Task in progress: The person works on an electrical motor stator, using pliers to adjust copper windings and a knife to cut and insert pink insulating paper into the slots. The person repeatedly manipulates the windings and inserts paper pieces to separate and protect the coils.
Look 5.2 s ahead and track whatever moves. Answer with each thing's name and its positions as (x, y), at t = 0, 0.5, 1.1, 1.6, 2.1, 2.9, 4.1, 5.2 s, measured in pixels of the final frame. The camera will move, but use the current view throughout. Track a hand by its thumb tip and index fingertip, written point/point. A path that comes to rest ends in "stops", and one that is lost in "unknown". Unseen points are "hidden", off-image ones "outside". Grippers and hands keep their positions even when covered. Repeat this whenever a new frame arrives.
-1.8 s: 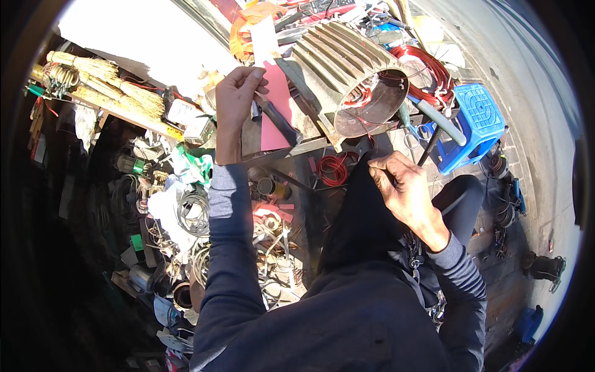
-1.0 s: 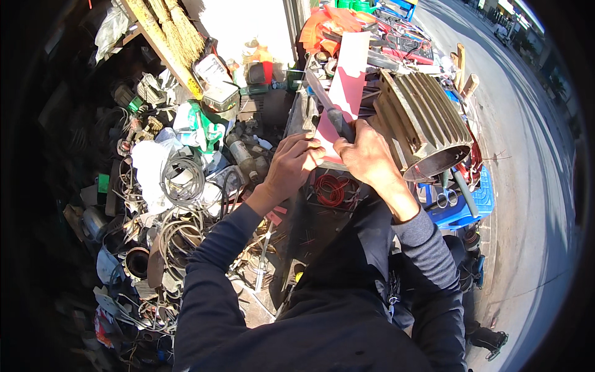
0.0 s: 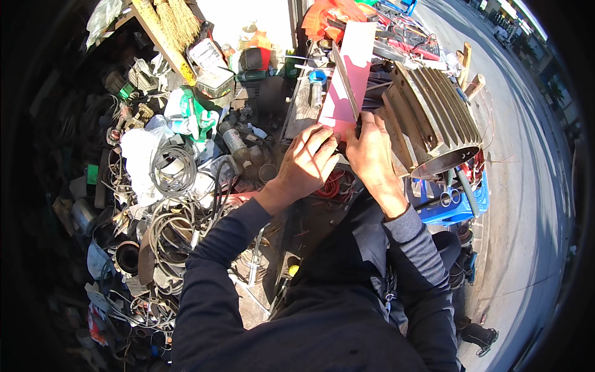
knife with black handle: (353, 104) (328, 147) (318, 153) (346, 160) (385, 209) (379, 190) (335, 77) (418, 148)
long pink insulating paper sheet: (350, 78) (349, 79) (353, 77) (354, 82) (369, 87) (354, 96) (391, 149) (391, 149)
left hand: (334, 157)/(335, 141) (329, 160)/(335, 139) (332, 165)/(333, 140) (331, 161)/(335, 141) (321, 143)/(322, 139) (327, 125)/(324, 118) (317, 143)/(328, 130) (415, 215)/(420, 202)
right hand: (351, 131)/(360, 119) (343, 177)/(347, 140) (336, 177)/(347, 137) (361, 192)/(370, 158) (385, 219)/(375, 222) (377, 193)/(376, 214) (340, 128)/(354, 93) (425, 243)/(430, 245)

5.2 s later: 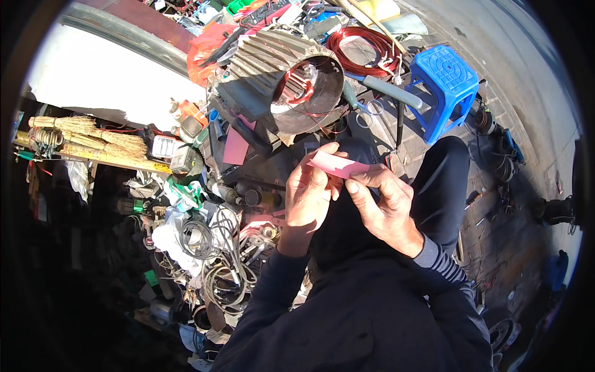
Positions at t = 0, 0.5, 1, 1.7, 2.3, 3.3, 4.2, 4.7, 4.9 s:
small pink paper piece: (337, 166) (337, 163) (334, 159) (331, 162) (292, 104) (291, 103) (286, 100) (273, 84) (271, 75)
left hand: (312, 168)/(330, 146) (329, 159)/(336, 145) (326, 152)/(335, 152) (309, 147)/(323, 146) (325, 143)/(294, 110) (256, 154)/(253, 134) (227, 82)/(236, 70) (227, 84)/(237, 76) (229, 101)/(233, 94)
right hand: (346, 185)/(356, 182) (355, 171)/(356, 171) (352, 167)/(353, 170) (343, 170)/(350, 172) (308, 106)/(314, 107) (293, 114)/(298, 96) (287, 104)/(289, 93) (283, 106)/(276, 93) (286, 106)/(277, 99)

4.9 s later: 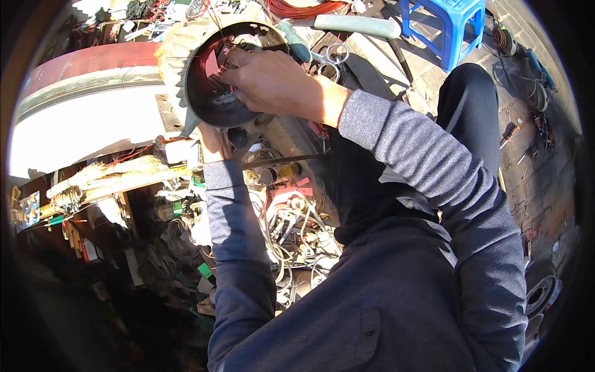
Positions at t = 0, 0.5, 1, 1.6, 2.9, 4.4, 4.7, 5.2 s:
knife with black handle: (212, 124) (212, 124) (212, 124) (212, 124) (212, 124) (207, 110) (209, 107) (207, 136)
long pink insulating paper sheet: (186, 159) (186, 159) (186, 159) (186, 159) (169, 140) (168, 153) (168, 153) (163, 148)
small pink paper piece: (212, 64) (211, 65) (232, 81) hidden hidden hidden hidden hidden
left hand: (196, 101)/(203, 90) (200, 102)/(207, 89) (188, 83)/(194, 73) (238, 158)/(222, 145) (239, 162)/(226, 150) (225, 149)/(217, 142) (223, 153)/(210, 148) (250, 150)/(232, 143)
right hand: (242, 89)/(231, 85) (244, 88)/(231, 83) (238, 91)/(228, 72) (242, 163)/(230, 156) (260, 180)/(246, 169) (233, 128)/(236, 113) (231, 123)/(236, 108) (237, 140)/(226, 129)

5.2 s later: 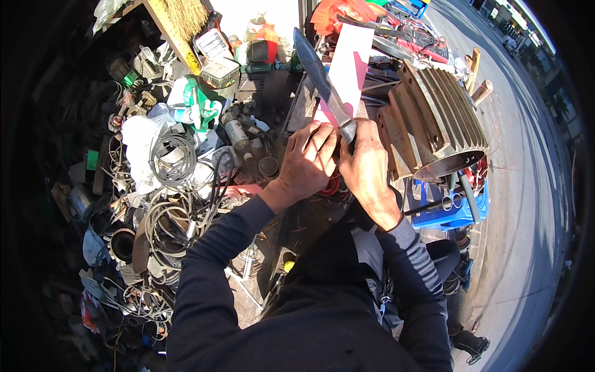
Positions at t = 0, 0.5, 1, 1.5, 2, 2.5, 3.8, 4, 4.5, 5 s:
knife with black handle: (336, 107) (313, 139) (310, 142) (331, 139) (385, 207) (388, 196) (381, 175) (336, 73) (353, 102) (353, 102)
long pink insulating paper sheet: (348, 74) (347, 77) (350, 74) (351, 78) (363, 87) (359, 87) (362, 80) (371, 104) stops
left hand: (332, 155)/(334, 135) (333, 161)/(336, 131) (338, 162)/(335, 130) (331, 158)/(334, 134) (320, 144)/(324, 136) (327, 119)/(320, 115) (324, 118)/(324, 111) (326, 135)/(330, 120) (329, 152)/(340, 145) (420, 221)/(425, 212)
right hand: (345, 142)/(352, 127) (336, 171)/(343, 143) (340, 168)/(342, 143) (352, 173)/(358, 144) (386, 228)/(380, 223) (398, 201)/(389, 224) (380, 215)/(393, 186) (339, 131)/(355, 92) (353, 167)/(356, 157) (433, 239)/(439, 241)

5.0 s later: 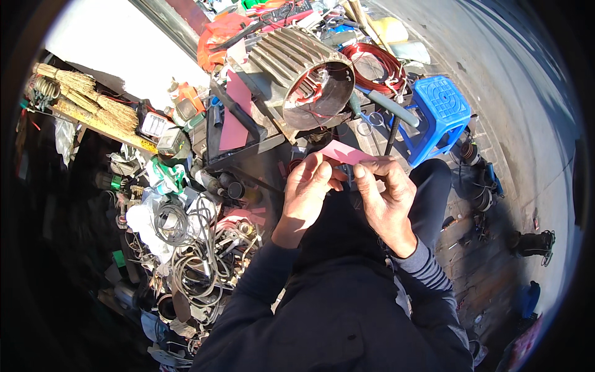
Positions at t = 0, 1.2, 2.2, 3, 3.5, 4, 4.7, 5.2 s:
small pink paper piece: (346, 153) (338, 151) (322, 86) hidden hidden hidden hidden hidden
left hand: (326, 164)/(336, 152) (336, 141)/(338, 140) (324, 110)/(321, 91) (317, 109)/(321, 88) (231, 145)/(240, 123) (230, 59)/(235, 55) (243, 57)/(250, 55) (245, 56)/(252, 55)
right hand: (351, 172)/(361, 170) (353, 157)/(357, 157) (328, 105)/(329, 90) (324, 98)/(323, 86) (334, 96)/(328, 81) (312, 93)/(316, 80) (314, 95)/(321, 85) (312, 87)/(312, 76)

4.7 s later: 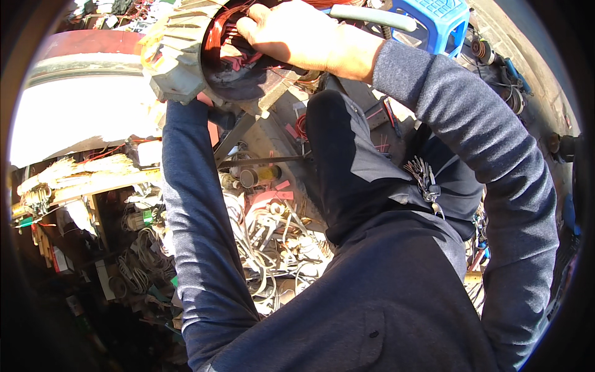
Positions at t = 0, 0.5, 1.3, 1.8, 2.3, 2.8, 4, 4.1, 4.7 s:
left hand: (181, 50)/(188, 44) (182, 48)/(190, 43) (159, 52)/(168, 45) outside outside outside outside outside (420, 16)/outside
right hand: (253, 49)/(258, 32) (252, 40)/(246, 28) (382, 9)/outside outside outside outside outside outside outside

